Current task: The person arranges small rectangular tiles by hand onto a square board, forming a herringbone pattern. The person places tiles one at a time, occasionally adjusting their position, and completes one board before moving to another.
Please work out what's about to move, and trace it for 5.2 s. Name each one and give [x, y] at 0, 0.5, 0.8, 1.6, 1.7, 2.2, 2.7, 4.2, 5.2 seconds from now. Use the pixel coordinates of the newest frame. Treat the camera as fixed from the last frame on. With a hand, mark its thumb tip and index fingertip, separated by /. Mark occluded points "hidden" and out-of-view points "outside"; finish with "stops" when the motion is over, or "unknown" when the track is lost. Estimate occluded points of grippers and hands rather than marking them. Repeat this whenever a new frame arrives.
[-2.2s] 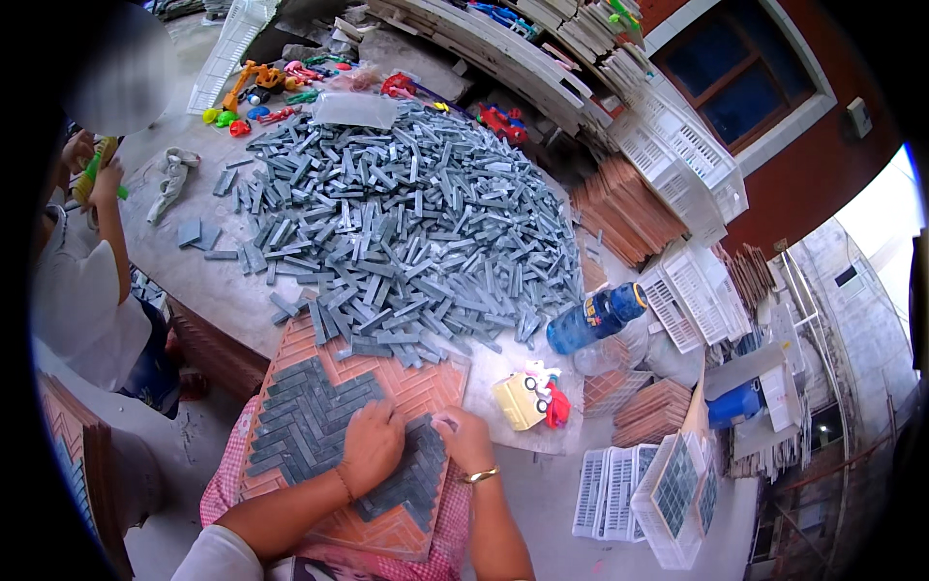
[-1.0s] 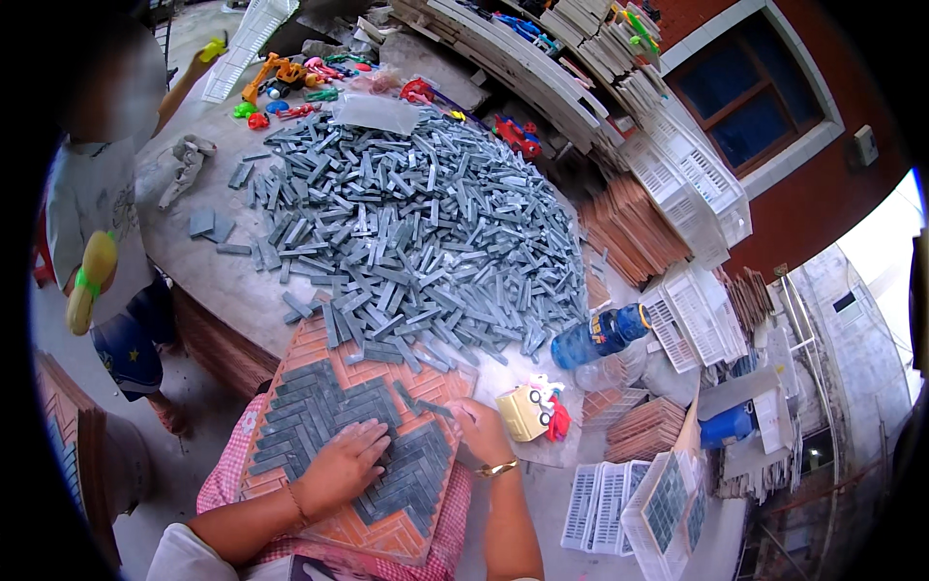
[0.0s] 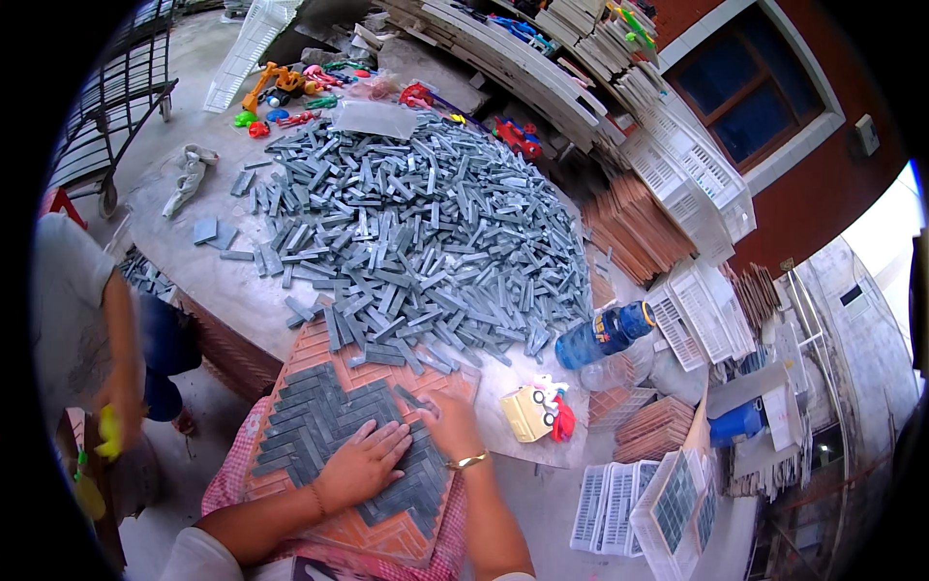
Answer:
small gray rectangular tile: [411, 398] [428, 412] [426, 409] [426, 410] [426, 410] hidden hidden hidden hidden
small gray rectangular tile: hidden hidden hidden [433, 361] [432, 365] [426, 402] [429, 404] hidden hidden
small gray rectangular tile: hidden hidden hidden hidden hidden hidden hidden [427, 357] [407, 371]
right hand: [421, 413]/[425, 398] [439, 413]/[436, 398] [434, 411]/[438, 394] [437, 373]/[442, 362] [439, 374]/[445, 363] [445, 403]/[441, 389] [445, 394]/[436, 386] [425, 372]/[430, 362] [402, 374]/[406, 361]

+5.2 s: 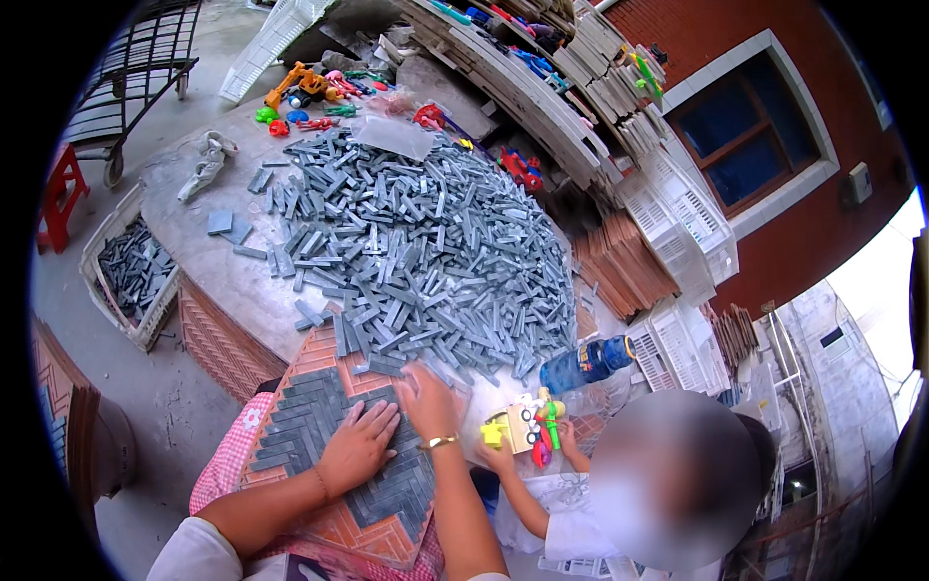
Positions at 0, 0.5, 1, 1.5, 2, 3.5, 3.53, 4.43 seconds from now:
small gray rectangular tile: hidden hidden hidden [442, 377] [433, 401] stops
left hand: [391, 453]/[395, 416] [394, 455]/[397, 415] [395, 439]/[397, 399] [398, 435]/[400, 397] [391, 431]/[407, 397] [392, 444]/[400, 401] [393, 444]/[401, 400] [378, 426]/[390, 388]
right hand: [400, 385]/[405, 373] [412, 398]/[419, 388] [408, 385]/[414, 374] [439, 390]/[446, 381] [437, 402]/[438, 391] [431, 446]/[440, 437] [431, 445]/[440, 437] [429, 442]/[434, 432]

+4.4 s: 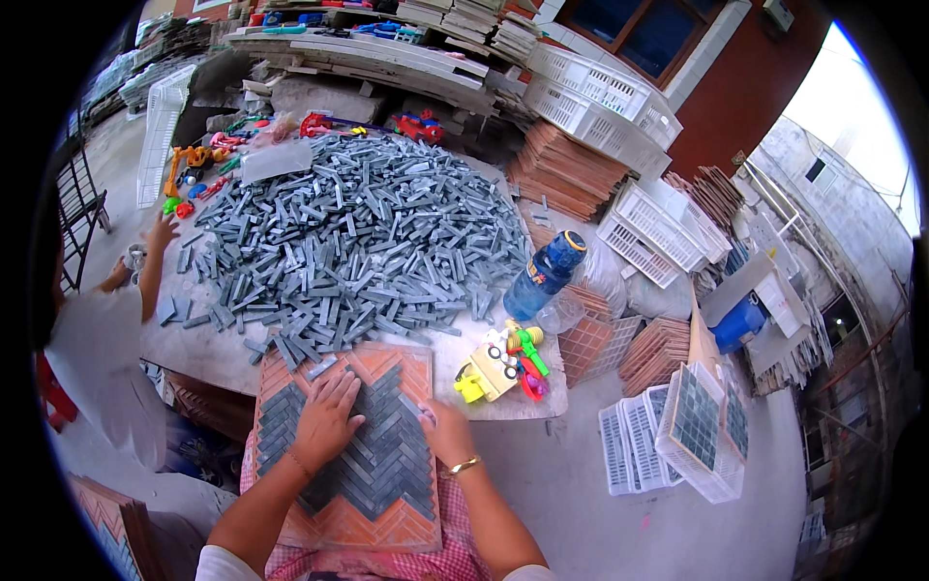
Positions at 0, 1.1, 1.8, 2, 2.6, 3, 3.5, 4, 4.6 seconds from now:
small gray rectangular tile: [412, 407] [428, 420] [425, 449] [426, 448] hidden hidden hidden hidden hidden
small gray rectangular tile: hidden hidden hidden hidden [403, 340] [426, 353] [424, 400] hidden hidden
small gray rectangular tile: hidden hidden hidden hidden hidden hidden hidden [416, 327] [427, 393]
left hand: [364, 422]/[358, 382] [428, 482]/[425, 440] [415, 480]/[407, 435] [417, 479]/[410, 434] [423, 447]/[416, 403] stops
right hand: [419, 418]/[421, 407] [426, 424]/[428, 413] [424, 449]/[433, 445] [425, 446]/[434, 443] [406, 346]/[413, 336] [430, 365]/[432, 356] [428, 405]/[425, 396] [412, 338]/[418, 326] [437, 399]/[437, 391]

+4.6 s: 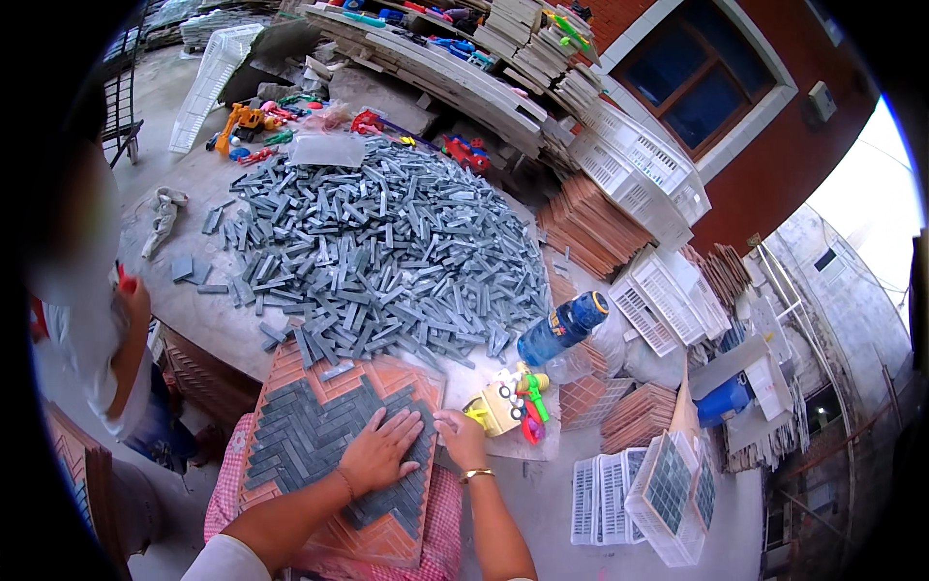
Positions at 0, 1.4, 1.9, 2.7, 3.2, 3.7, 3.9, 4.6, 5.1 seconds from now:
light gray rectangular tile: [337, 370] [323, 397] [304, 411] [308, 408] [329, 386] [345, 379] [346, 378] hidden hidden
small gray rectangular tile: hidden [404, 380] [363, 387] [354, 393] hidden hidden hidden hidden hidden
left hand: [419, 466]/[420, 423] [324, 399]/[321, 401] [299, 415]/[302, 407] [303, 421]/[304, 413] [326, 397]/[323, 385] [330, 383]/[329, 380] [329, 380]/[331, 378] [355, 423]/[339, 377] [318, 356]/[316, 330]
right hand: [436, 423]/[437, 415] [405, 381]/[408, 378] [372, 394]/[369, 379] [365, 382]/[358, 376] [402, 403]/[399, 386] [410, 480]/[409, 472] [408, 482]/[409, 475] [421, 487]/[420, 480] [420, 499]/[429, 472]

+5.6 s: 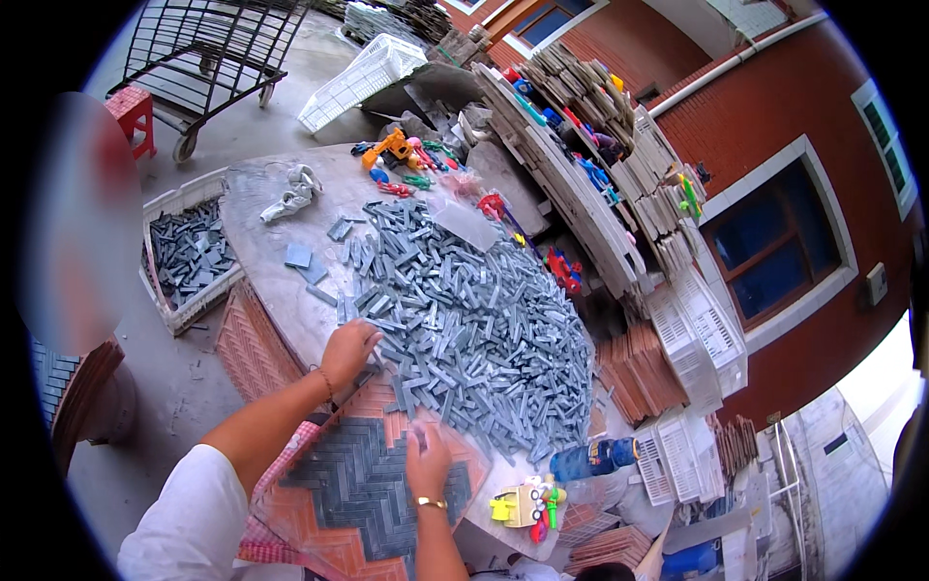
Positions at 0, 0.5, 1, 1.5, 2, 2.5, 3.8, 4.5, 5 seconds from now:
small gray rectangular tile: [420, 436] [422, 423] [402, 427] [398, 426] [398, 422] [399, 423] [392, 420] [399, 444] [363, 480]
left hand: [379, 338]/[372, 340] [361, 346]/[361, 343] [358, 344]/[358, 340] [356, 345]/[357, 340] [356, 346]/[357, 343] [354, 346]/[356, 342] [352, 345]/[355, 342] [357, 359]/[362, 354] [360, 475]/[365, 477]
right hand: [411, 435]/[415, 424] [419, 430]/[418, 424] [399, 442]/[403, 434] [395, 433]/[399, 432] [393, 422]/[397, 423] [396, 424]/[400, 427] [391, 415]/[396, 419] [392, 443]/[405, 443] [372, 481]/[372, 477]

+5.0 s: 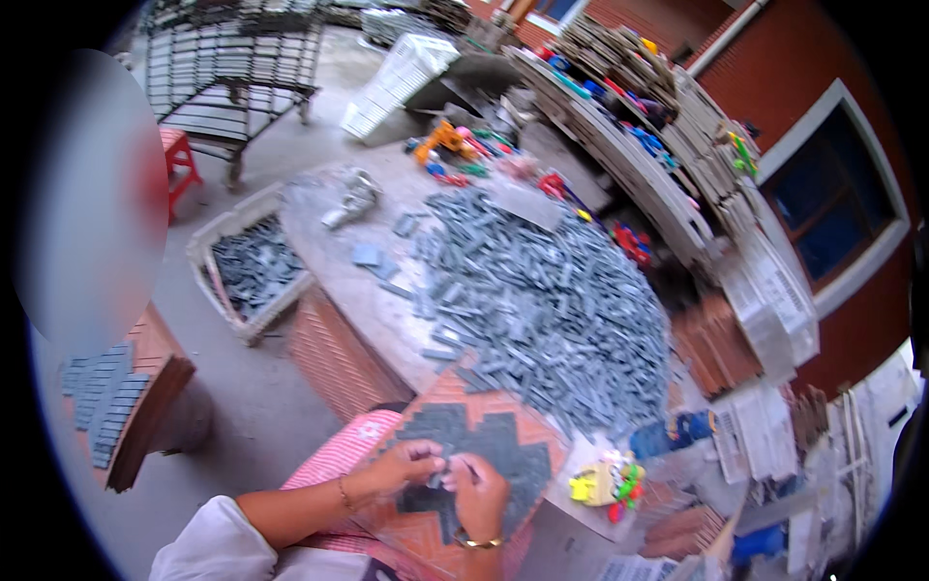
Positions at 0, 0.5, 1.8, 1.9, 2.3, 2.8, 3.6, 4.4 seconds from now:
small gray rectangular tile: [443, 465] [474, 457] [472, 422] [474, 424] [471, 420] [465, 416] [455, 414] [463, 420]
left hand: [441, 460]/[445, 462] [328, 338]/[330, 328] [432, 401]/[432, 397] [430, 397]/[431, 393] [425, 399]/[430, 391] [423, 388]/[430, 386] [425, 392]/[424, 387] [433, 393]/[429, 390]
right hand: [452, 465]/[452, 461] [465, 453]/[469, 444] [468, 417]/[470, 415] [472, 418]/[474, 414] [469, 415]/[472, 412] [461, 411]/[466, 407] [453, 408]/[457, 410] [460, 412]/[463, 412]

